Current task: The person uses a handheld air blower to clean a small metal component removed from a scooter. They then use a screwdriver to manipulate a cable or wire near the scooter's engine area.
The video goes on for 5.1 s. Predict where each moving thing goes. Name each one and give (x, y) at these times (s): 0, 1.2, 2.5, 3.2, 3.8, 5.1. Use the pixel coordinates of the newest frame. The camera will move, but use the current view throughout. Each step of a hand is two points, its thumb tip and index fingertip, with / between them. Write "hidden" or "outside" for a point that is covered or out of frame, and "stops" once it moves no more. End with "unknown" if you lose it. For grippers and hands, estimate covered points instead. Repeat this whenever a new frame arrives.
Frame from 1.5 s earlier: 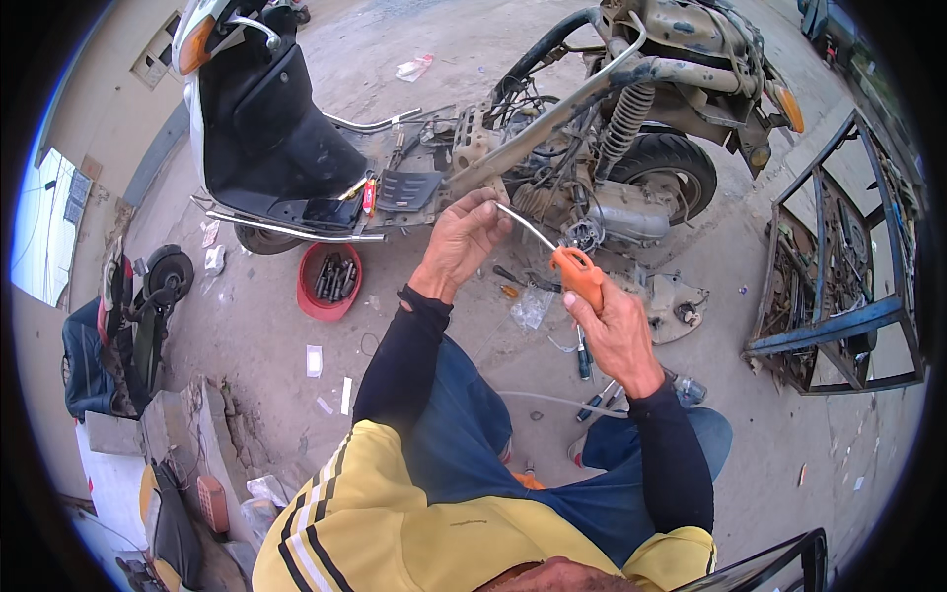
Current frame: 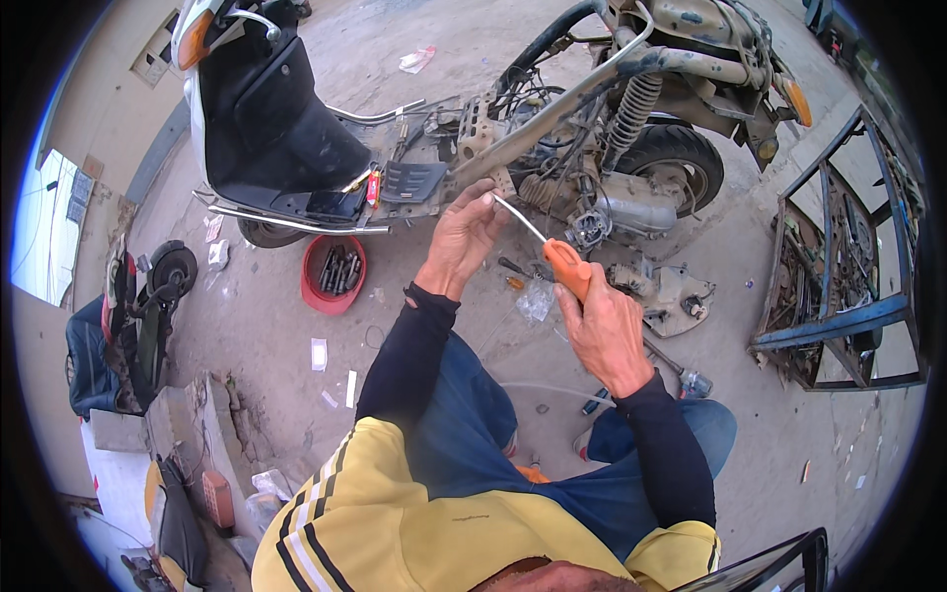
orange air blow gun: (567, 265) (582, 265) (576, 260) (568, 268) (553, 280) (586, 279)
small metal carburetor jet: (493, 195) (484, 187) (387, 163) (420, 191) (439, 208) (404, 182)
left hand: (483, 198)/(488, 182) (471, 202)/(474, 179) (399, 165)/(391, 154) (406, 199)/(415, 187) (420, 213)/(431, 204) (404, 192)/(407, 187)
right hand: (563, 291)/(583, 279) (572, 289)/(582, 273) (573, 283)/(579, 266) (562, 294)/(569, 274) (545, 306)/(553, 283) (574, 300)/(581, 276)

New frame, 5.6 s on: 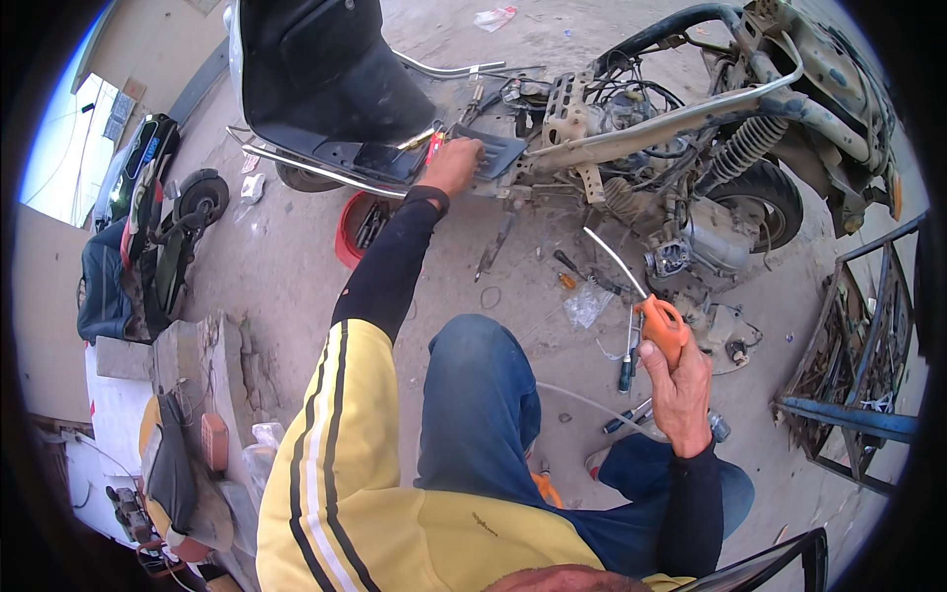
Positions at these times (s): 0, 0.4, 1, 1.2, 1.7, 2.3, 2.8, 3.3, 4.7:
orange air blow gun: (663, 323) (662, 323) (661, 321) (661, 322) (656, 321) (657, 321) (656, 321) (656, 321) (640, 326)
left hand: (474, 158)/(476, 153) (476, 168)/(458, 169) (478, 166)/(461, 167) (477, 164)/(463, 165) (471, 175)/(458, 174) (480, 181)/(466, 176) (489, 176)/(466, 178) (485, 172)/(466, 182) (521, 213)/(529, 199)
right hand: (647, 344)/(658, 323) (647, 344)/(657, 325) (646, 346)/(658, 322) (647, 345)/(658, 322) (643, 344)/(654, 322) (644, 345)/(654, 323) (644, 344)/(654, 322) (643, 344)/(654, 323) (625, 354)/(639, 333)

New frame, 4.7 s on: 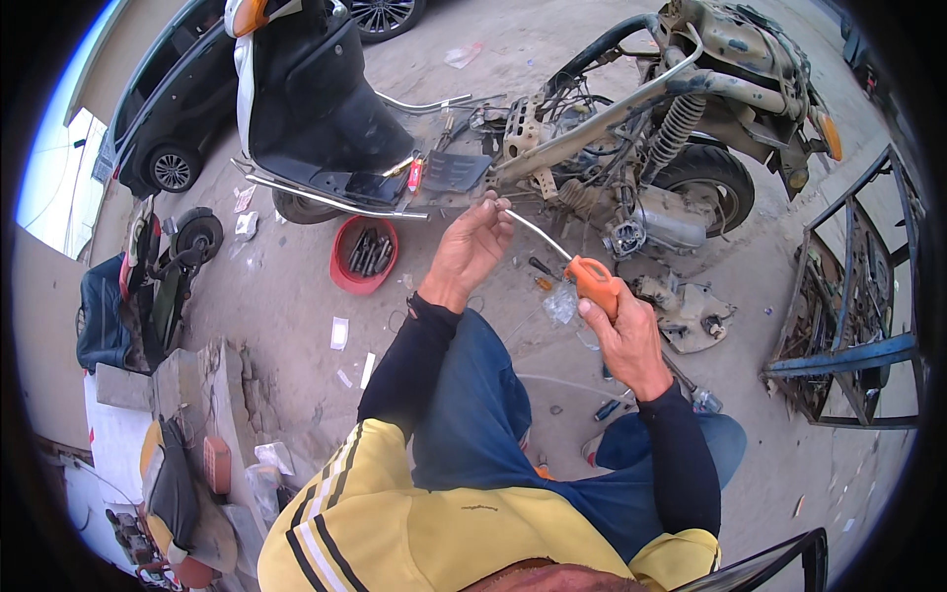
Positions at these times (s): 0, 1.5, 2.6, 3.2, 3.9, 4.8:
orange air blow gun: (593, 281) (603, 274) (602, 277) (605, 273) stops
small metal carburetor jet: (496, 201) (512, 194) (504, 186) (506, 173) (511, 164) (509, 163)
left hand: (486, 205)/(492, 195) (514, 200)/(494, 183) (500, 195)/(509, 179) (509, 185)/(508, 164) (513, 177)/(504, 160) (510, 176)/(507, 155)
right hand: (584, 305)/(595, 289) (593, 298)/(604, 279) (592, 301)/(602, 281) (594, 298)/(607, 281) (600, 296)/(613, 275) (596, 295)/(611, 274)

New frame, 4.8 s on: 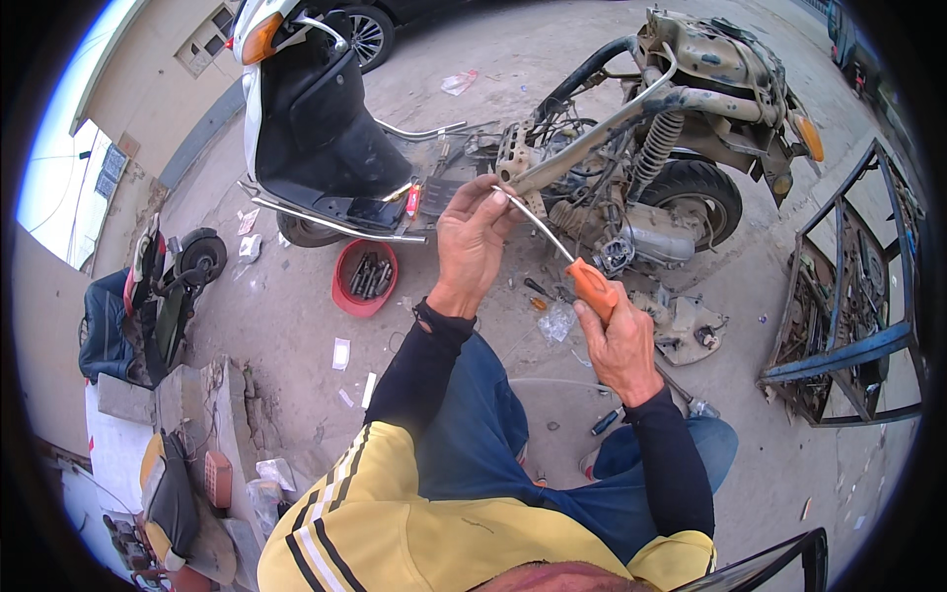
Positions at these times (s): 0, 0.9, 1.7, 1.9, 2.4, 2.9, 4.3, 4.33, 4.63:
orange air blow gun: (592, 284) (601, 282) (609, 276) (608, 278) (597, 282) (598, 281) (609, 287) stops
small metal carburetor jet: (496, 186) (505, 186) (520, 204) (511, 193) (505, 188) (503, 187) (419, 183) (419, 186) (433, 206)
left hand: (496, 198)/(494, 179) (503, 195)/(503, 187) (519, 212)/(525, 206) (509, 202)/(515, 195) (496, 197)/(498, 182) (504, 198)/(501, 183) (422, 188)/(423, 176) (421, 193)/(422, 181) (427, 210)/(432, 205)
right hand: (580, 306)/(593, 286) (588, 301)/(596, 273) (596, 298)/(604, 277) (593, 299)/(602, 280) (586, 303)/(595, 283) (586, 304)/(595, 282) (594, 309)/(599, 278) stops

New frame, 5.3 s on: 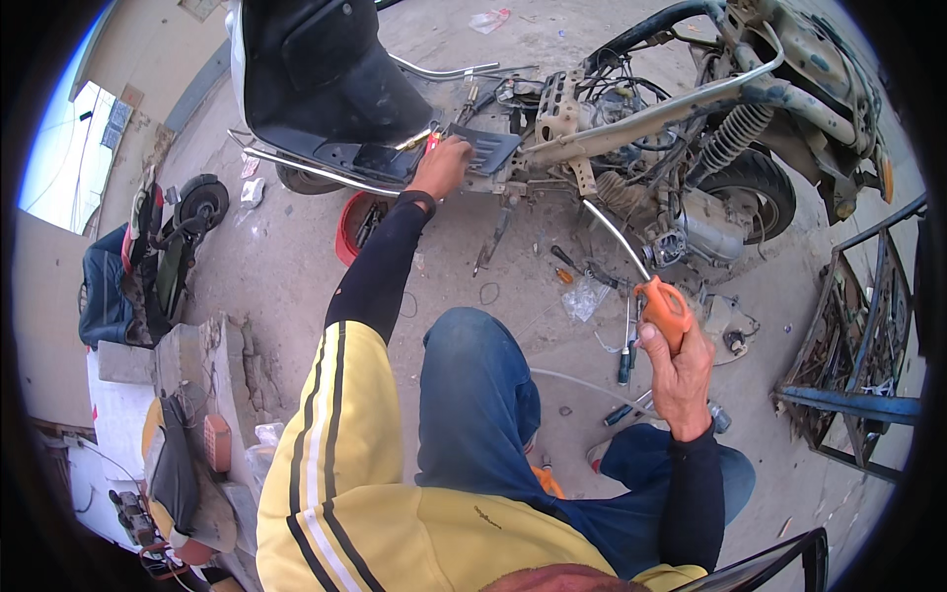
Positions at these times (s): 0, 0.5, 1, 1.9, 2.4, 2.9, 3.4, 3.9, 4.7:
orange air blow gun: (666, 306) (664, 306) (661, 304) (654, 311) stops
small metal carburetor jet: hidden hidden hidden (544, 202) (543, 207) (547, 189) (549, 184) (546, 184) (555, 184)
left hand: (466, 162)/(468, 155) (469, 177)/(470, 169) (467, 171)/(468, 165) (534, 205)/(542, 196) (532, 204)/(545, 196) (537, 199)/(539, 180) (542, 198)/(537, 172) (539, 199)/(535, 174) (549, 194)/(544, 177)
right hand: (646, 327)/(657, 295) (646, 325)/(654, 296) (648, 324)/(658, 286) (634, 336)/(640, 300) (635, 340)/(640, 305) (628, 338)/(644, 306) (629, 340)/(647, 313) stops

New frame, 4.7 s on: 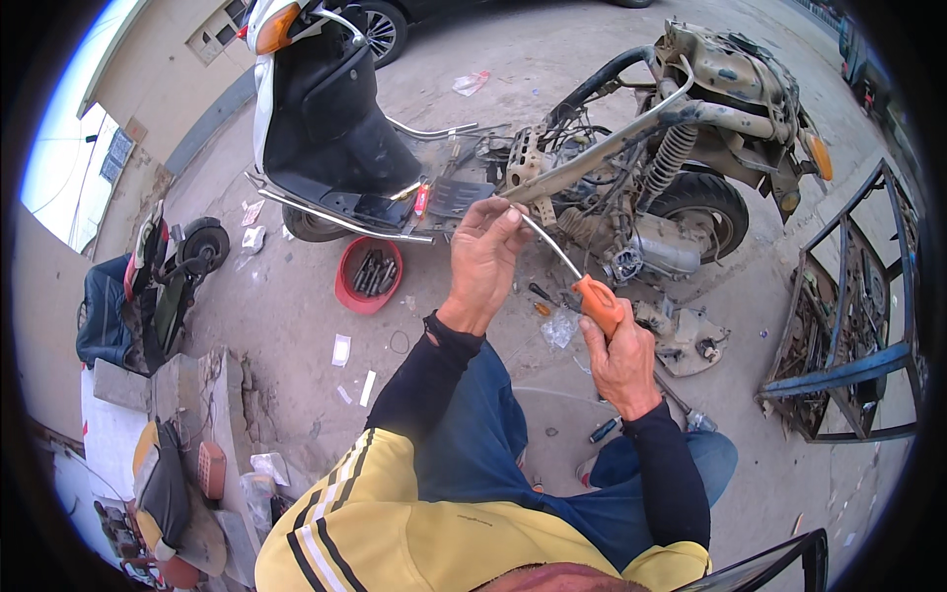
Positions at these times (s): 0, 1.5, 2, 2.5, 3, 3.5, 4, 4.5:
small metal carburetor jet: (513, 207) (512, 200) (502, 207) (496, 214) (508, 218) (492, 208) stops
left hand: (509, 215)/(505, 203) (509, 209)/(503, 194) (499, 213)/(496, 197) (483, 215)/(487, 203) (503, 225)/(509, 214) (487, 217)/(497, 211) stops

